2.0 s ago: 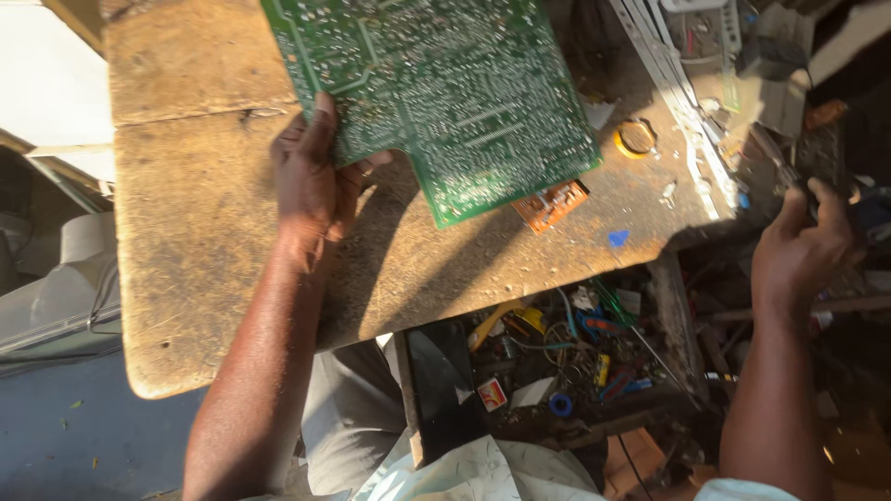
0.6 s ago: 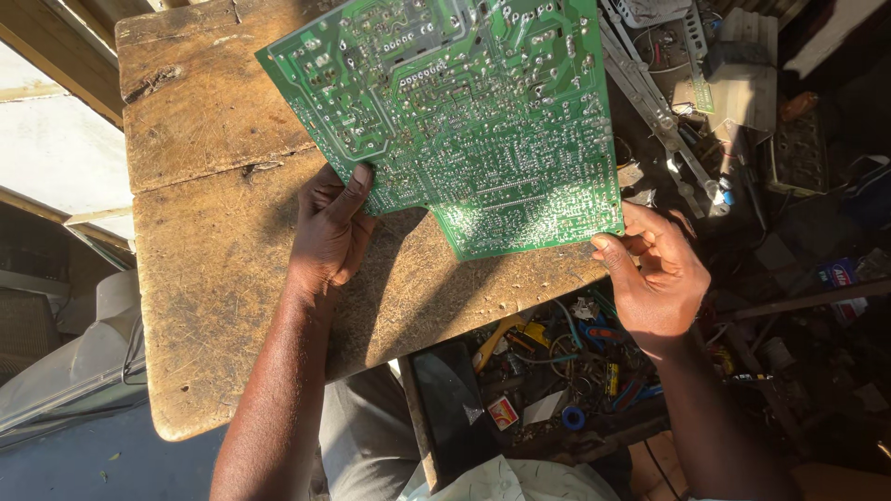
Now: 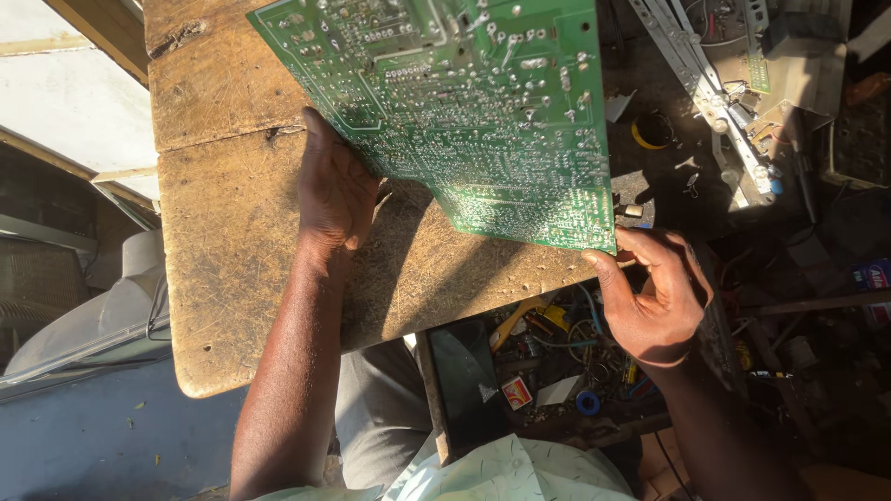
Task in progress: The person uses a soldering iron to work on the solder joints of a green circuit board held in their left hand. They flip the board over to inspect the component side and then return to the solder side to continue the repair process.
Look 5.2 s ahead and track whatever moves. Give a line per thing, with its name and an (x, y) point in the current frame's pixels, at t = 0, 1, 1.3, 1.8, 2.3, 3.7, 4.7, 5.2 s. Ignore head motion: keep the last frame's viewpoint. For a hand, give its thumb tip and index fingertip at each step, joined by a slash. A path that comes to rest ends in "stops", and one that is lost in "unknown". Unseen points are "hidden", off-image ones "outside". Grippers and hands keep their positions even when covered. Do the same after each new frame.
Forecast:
large green and orange circuit board: (452, 97) (382, 244) (407, 224) (425, 218) (419, 216) (425, 195) (426, 196) (433, 210)
small orange circuit board with white socket: hidden (528, 178) (572, 165) (593, 189) (575, 173) (610, 205) (610, 203) (603, 198)
left hand: (301, 117)/(357, 99) (278, 146)/(338, 106) (274, 153)/(327, 111) (242, 132)/(331, 113) (265, 118)/(291, 120) (254, 127)/(267, 144) (257, 127)/(269, 148) (266, 134)/(297, 144)
right hand: (589, 258)/(616, 232) (559, 292)/(553, 298) (579, 272)/(572, 275) (580, 267)/(573, 269) (570, 271)/(553, 266) (575, 280)/(558, 278) (575, 278)/(567, 279) (578, 275)/(580, 265)

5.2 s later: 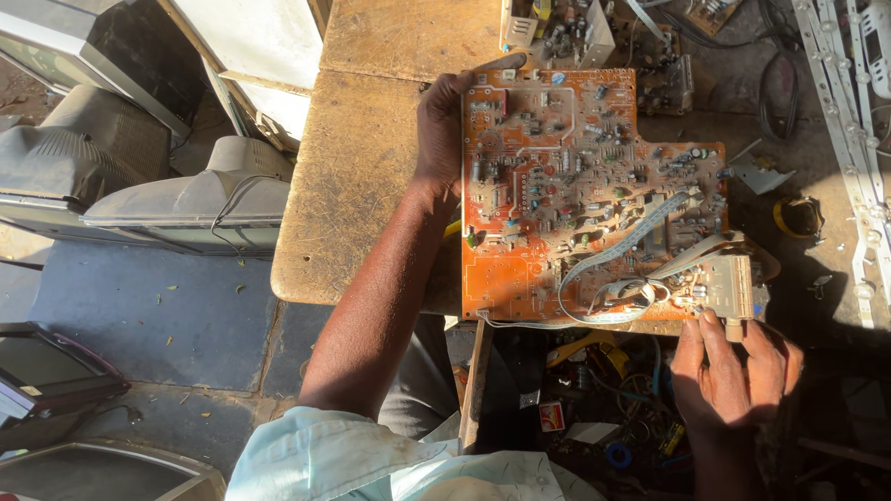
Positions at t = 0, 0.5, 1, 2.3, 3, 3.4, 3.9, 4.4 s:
large green and orange circuit board: (585, 206) (595, 201) (601, 196) (608, 196) (612, 206) (606, 218) (684, 189) (688, 102)
small orange circuit board with white socket: (749, 262) (725, 242) (733, 240) hidden hidden hidden (711, 267) (711, 267)
left hand: (466, 76)/(484, 95) (470, 76)/(503, 77) (477, 75)/(510, 71) (487, 79)/(514, 85) (491, 85)/(522, 83) (492, 81)/(530, 83) (497, 69)/(543, 112) (517, 70)/(528, 141)
right hand: (693, 323)/(704, 314) (693, 316)/(710, 305) (692, 310)/(712, 302) (708, 316)/(725, 303) (708, 312)/(731, 301) (726, 318)/(749, 303) (851, 292)/(863, 293) (872, 184)/(863, 165)

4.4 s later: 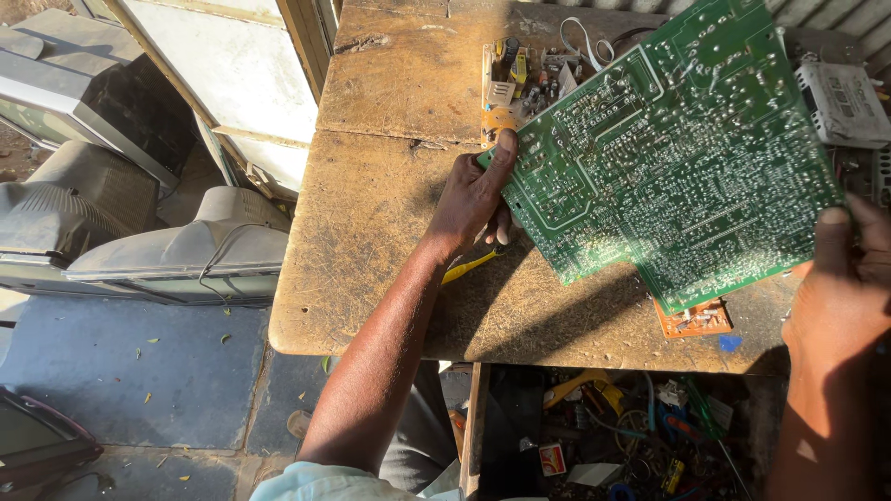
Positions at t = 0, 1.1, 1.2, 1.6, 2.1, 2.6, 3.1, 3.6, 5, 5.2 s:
large green and orange circuit board: (661, 160) (607, 179) (616, 161) (617, 143) (604, 144) (600, 147) (603, 155) (608, 151) (605, 163) (605, 159)
small orange circuit board with white socket: (693, 315) (693, 315) (691, 293) (720, 254) (747, 192) stops
left hand: (508, 137)/(519, 196) (477, 103)/(498, 155) (465, 103)/(492, 152) (439, 101)/(478, 138) (449, 109)/(491, 135) (453, 113)/(491, 134) (469, 109)/(498, 145) (479, 109)/(493, 160) (510, 128)/(499, 149) (504, 128)/(502, 146)
right hand: (828, 228)/(818, 210) (657, 326)/(746, 254) (653, 323)/(735, 257) (671, 286)/(760, 221) (700, 254)/(730, 230) (653, 310)/(658, 292) (634, 292)/(652, 260) (634, 315)/(652, 292) (691, 344)/(696, 311) (677, 360)/(683, 320)

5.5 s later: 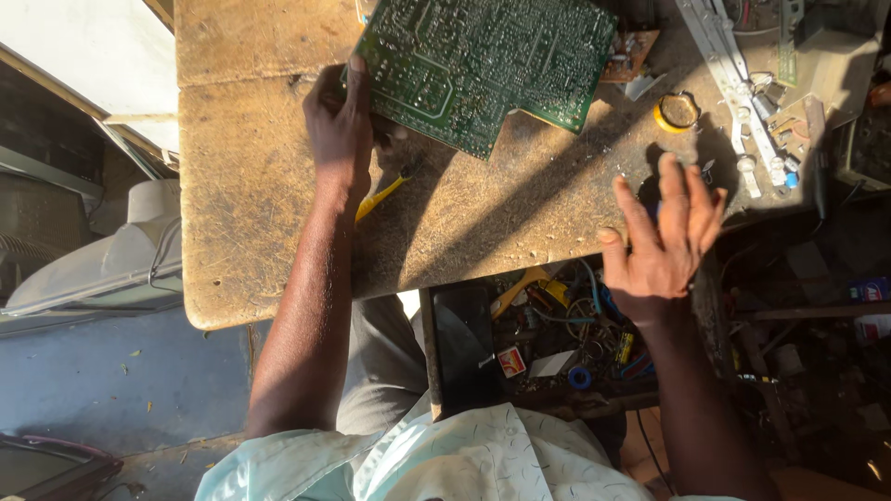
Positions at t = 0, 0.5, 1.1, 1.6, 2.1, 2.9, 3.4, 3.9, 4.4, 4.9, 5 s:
large green and orange circuit board: (484, 58) (506, 95) (498, 96) (495, 93) (513, 101) (521, 110) (515, 110) (507, 121) stops
soldering iron: (816, 156) (816, 156) (816, 156) hidden hidden hidden (836, 175) (751, 196) (649, 221) (633, 218) (633, 218)
yellow toothbrush: (377, 199) (338, 248) (359, 226) stops
tan circuit board with transformer and heatsink: hidden (370, 61) (361, 67) (355, 63) (375, 107) stops
left hand: (355, 59)/(375, 68) (414, 170)/(422, 157) (408, 172)/(405, 160) (422, 185)/(414, 169) (456, 236)/(451, 223) (456, 238)/(441, 214) (454, 222)/(439, 208) (436, 210)/(427, 195) (439, 219)/(426, 192) stops
right hand: (601, 221)/(612, 179) (568, 207)/(593, 181) (551, 194)/(553, 171) (606, 179)/(627, 175) (615, 153)/(639, 136) (725, 172)/(789, 150) (825, 209)/(851, 206) unknown

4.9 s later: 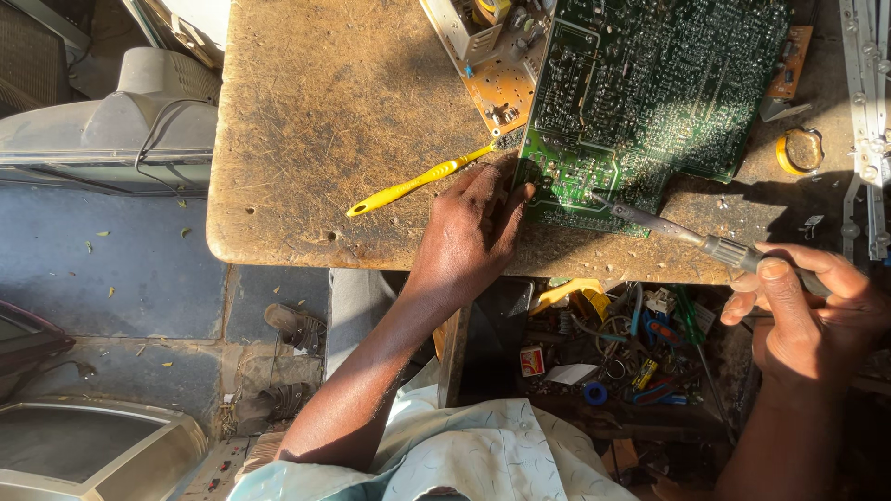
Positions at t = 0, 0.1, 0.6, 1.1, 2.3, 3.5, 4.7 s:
soldering iron: (727, 250) (726, 250) (726, 248) (722, 241) (714, 269) (707, 277) (704, 262)
left hand: (525, 201)/(521, 162) (527, 198)/(522, 158) (525, 197)/(522, 163) (522, 201)/(522, 169) (512, 201)/(516, 181) (508, 205)/(512, 174) (507, 210)/(511, 178)
right hand: (770, 263)/(767, 269) (771, 264)/(771, 267) (772, 262)/(769, 266) (763, 240)/(746, 259) (755, 268)/(737, 286) (753, 287)/(737, 290) (740, 270)/(728, 274)

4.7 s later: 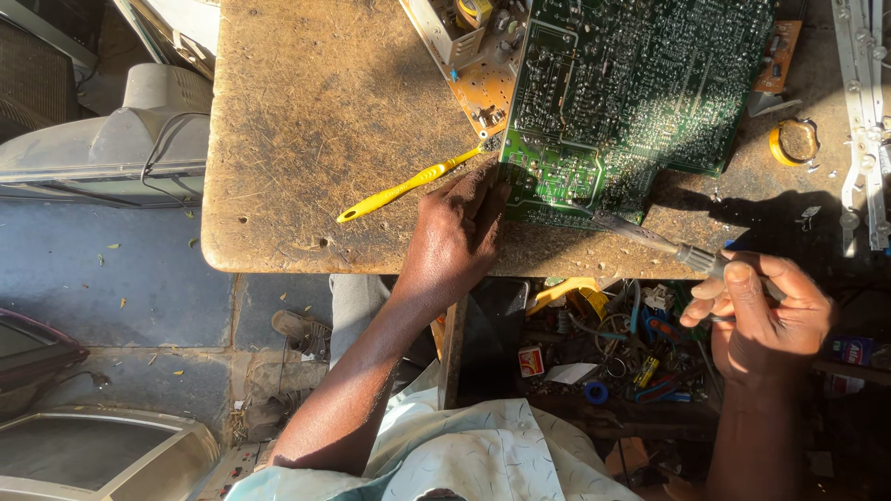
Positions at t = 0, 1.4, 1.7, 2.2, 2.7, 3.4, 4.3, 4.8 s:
soldering iron: (699, 259) (723, 280) (676, 250) (668, 253) (665, 254) (651, 263) (609, 288) (602, 288)
left hand: (500, 211)/(504, 180) (488, 201)/(492, 162) (493, 204)/(496, 189) (501, 209)/(506, 185) (498, 208)/(504, 188) (498, 209)/(504, 176) (496, 212)/(503, 174) (502, 192)/(501, 181)
right hand: (736, 267)/(725, 271) (773, 301)/(765, 296) (718, 262)/(706, 263) (714, 264)/(698, 264) (710, 265)/(694, 266) (680, 278)/(678, 276) (623, 317)/(636, 300) (615, 319)/(632, 297)

